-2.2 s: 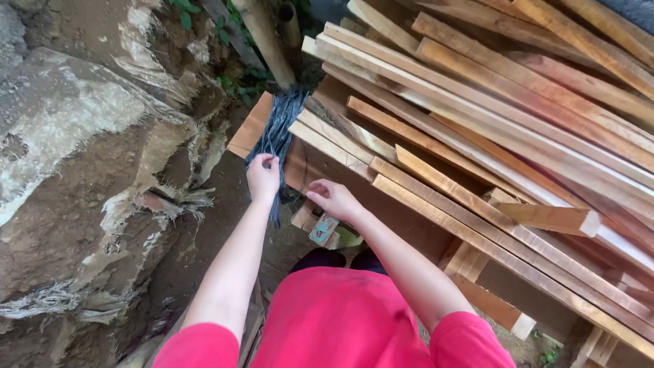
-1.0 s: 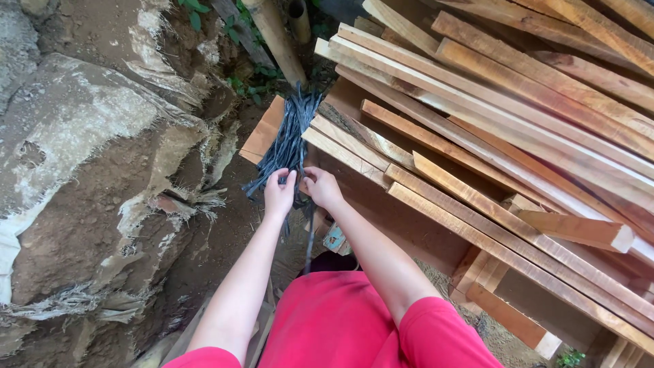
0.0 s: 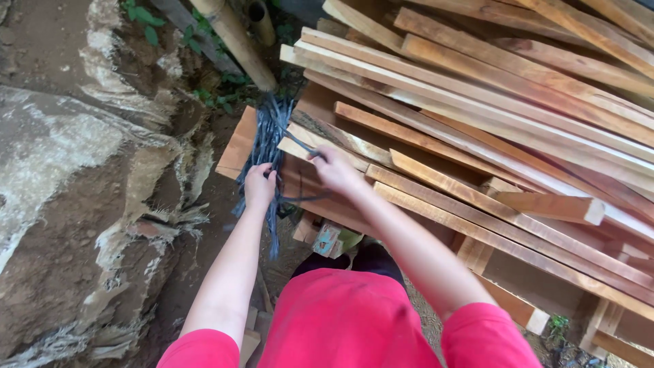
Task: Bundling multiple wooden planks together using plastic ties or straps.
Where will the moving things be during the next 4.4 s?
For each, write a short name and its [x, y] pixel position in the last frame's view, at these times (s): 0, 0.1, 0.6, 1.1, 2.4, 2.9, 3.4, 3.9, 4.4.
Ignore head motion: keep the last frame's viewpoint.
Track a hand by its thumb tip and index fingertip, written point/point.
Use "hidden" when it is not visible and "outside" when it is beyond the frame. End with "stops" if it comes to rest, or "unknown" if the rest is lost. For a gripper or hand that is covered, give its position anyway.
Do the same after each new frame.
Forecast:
black plastic tie strap: [315, 155] [349, 148] [418, 112] [361, 139] [486, 239] [486, 148] [454, 169] [461, 168] [450, 163]
left hand: [274, 174]/[271, 167] [275, 176]/[272, 167] [296, 177]/[285, 169] [397, 208]/[399, 204] [458, 220]/[459, 226] [478, 207]/[479, 217] [457, 187]/[463, 201] [467, 187]/[465, 191] [457, 175]/[447, 181]
right hand: [316, 159]/[308, 159] [341, 147]/[342, 150] [471, 157]/[463, 151] [436, 178]/[432, 177] [476, 189]/[465, 181] [483, 164]/[477, 178] [466, 194]/[452, 182] [463, 186]/[459, 185] [458, 199]/[457, 198]

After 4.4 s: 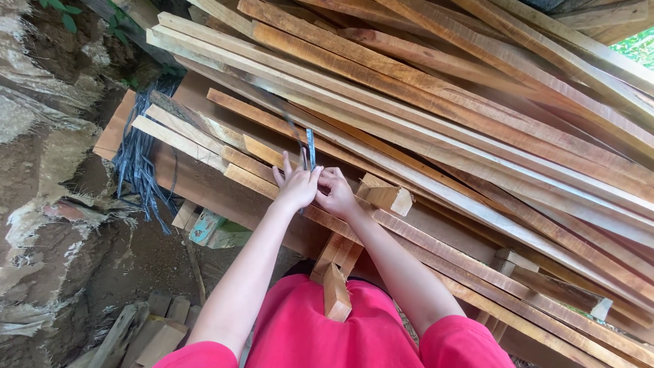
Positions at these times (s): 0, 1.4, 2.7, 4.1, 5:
black plastic tie strap: [311, 153] [309, 181] [294, 178] [324, 174] [322, 182]
left hand: [320, 167]/[322, 173] [315, 188]/[310, 183] [311, 181]/[310, 179] [325, 137]/[330, 156] [320, 198]/[323, 216]
right hand: [309, 191]/[309, 190] [314, 174]/[311, 183] [318, 183]/[312, 173] [331, 198]/[338, 205] [336, 152]/[329, 161]

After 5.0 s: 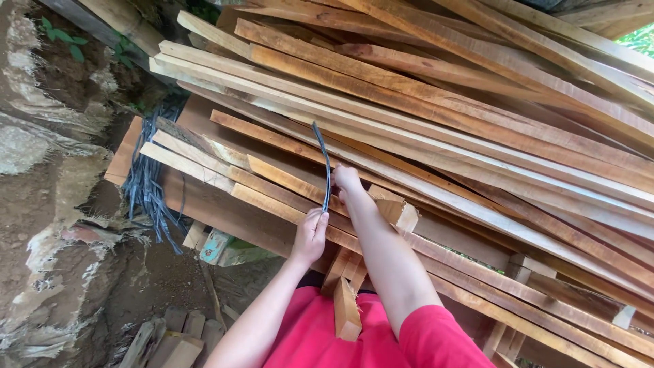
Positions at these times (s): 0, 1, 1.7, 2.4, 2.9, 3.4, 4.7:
black plastic tie strap: [327, 194] [332, 192] [329, 198] [328, 195] [323, 191] [323, 187] [315, 205]
left hand: [326, 212]/[329, 230] [322, 209]/[319, 233] [333, 221]/[326, 236] [323, 209]/[322, 228] [326, 162]/[327, 184] [319, 145]/[323, 163] [326, 202]/[331, 192]
right hand: [341, 163]/[334, 172] [335, 177]/[337, 178] [339, 176]/[349, 175] [327, 183]/[321, 191] [329, 182]/[328, 190] [326, 175]/[321, 179] [336, 169]/[329, 176]

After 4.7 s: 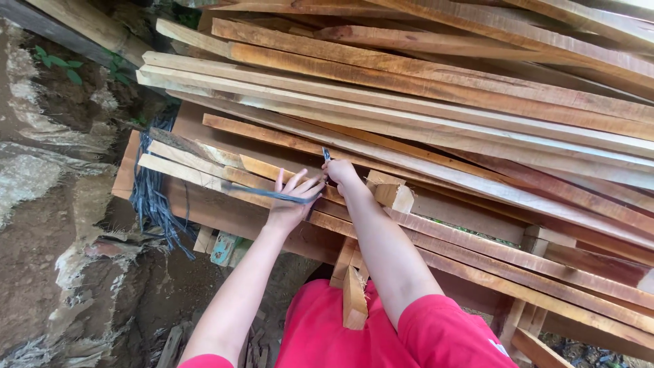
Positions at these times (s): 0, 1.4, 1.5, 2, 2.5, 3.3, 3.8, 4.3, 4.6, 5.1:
black plastic tie strap: [312, 198] [325, 175] [326, 174] [329, 170] [317, 174] [321, 179] [320, 181] [319, 174] [319, 174] [310, 175]
left hand: [320, 194]/[325, 184] [325, 189]/[323, 202] [325, 190]/[323, 203] [325, 191]/[326, 204] [311, 152]/[318, 160] [305, 180]/[306, 177] [313, 178]/[313, 175] [327, 176]/[323, 185] stops
right hand: [331, 160]/[324, 168] [326, 159]/[319, 166] [330, 161]/[327, 173] [324, 171]/[321, 174] [322, 169]/[322, 172] [324, 166]/[319, 174] [323, 169]/[320, 173] [325, 166]/[323, 174] [325, 169]/[329, 166] [327, 178]/[323, 177]

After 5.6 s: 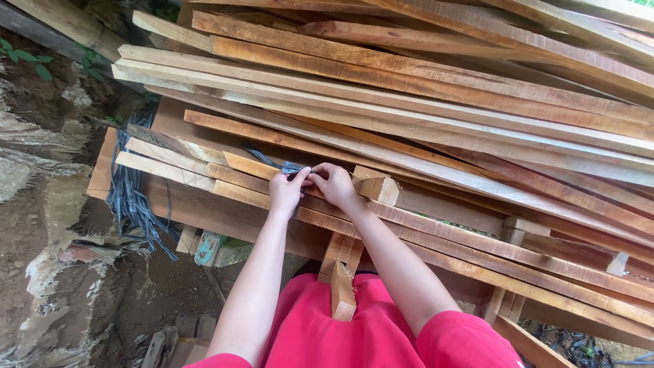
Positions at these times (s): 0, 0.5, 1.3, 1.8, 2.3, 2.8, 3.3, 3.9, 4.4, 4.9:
black plastic tie strap: [293, 171] [305, 175] stops
left hand: [308, 170]/[307, 175] [305, 162]/[299, 163] [303, 148]/[306, 157] [302, 147]/[299, 152] [300, 145]/[299, 148] [296, 139]/[294, 144] [316, 202]/[301, 175] [312, 197]/[298, 173] [241, 201]/[246, 199] [126, 204]/[109, 200]
right hand: [311, 178]/[312, 176] [315, 177]/[320, 178] [322, 173]/[315, 175] [314, 190]/[313, 200] [312, 203]/[313, 204] [329, 200]/[333, 188] [323, 231]/[324, 190] [316, 228]/[322, 189] [244, 192]/[239, 178] [119, 215]/[123, 208]

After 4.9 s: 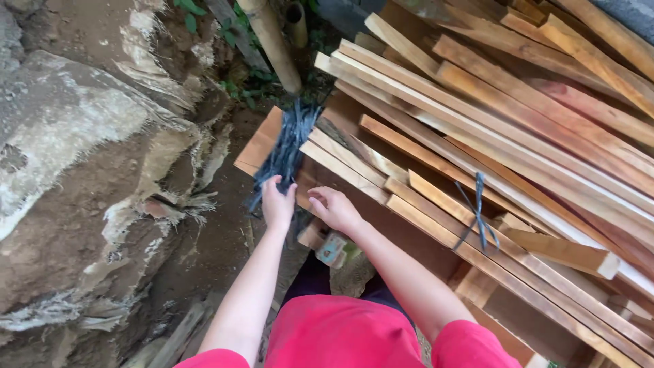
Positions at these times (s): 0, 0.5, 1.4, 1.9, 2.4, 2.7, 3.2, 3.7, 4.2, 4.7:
black plastic tie strap: hidden [297, 170] [484, 252] [579, 311] [641, 351] [599, 345] [549, 356] [487, 316] [462, 312] [556, 286]
left hand: [294, 187]/[281, 179] [304, 203]/[301, 199] [472, 208]/[466, 202] [580, 291]/[566, 285] [650, 321]/[630, 313] [614, 301]/[588, 282] [591, 300]/[567, 295] [611, 325]/[579, 312] [570, 310]/[547, 305] [575, 315]/[551, 306]
right hand: [312, 201]/[310, 195] [289, 170]/[298, 166] [491, 239]/[473, 231] [598, 312]/[580, 299] [646, 353]/[631, 337] [612, 358]/[601, 349] [537, 346]/[524, 337] [541, 339]/[530, 335] [524, 336]/[515, 331] [537, 338]/[526, 334]

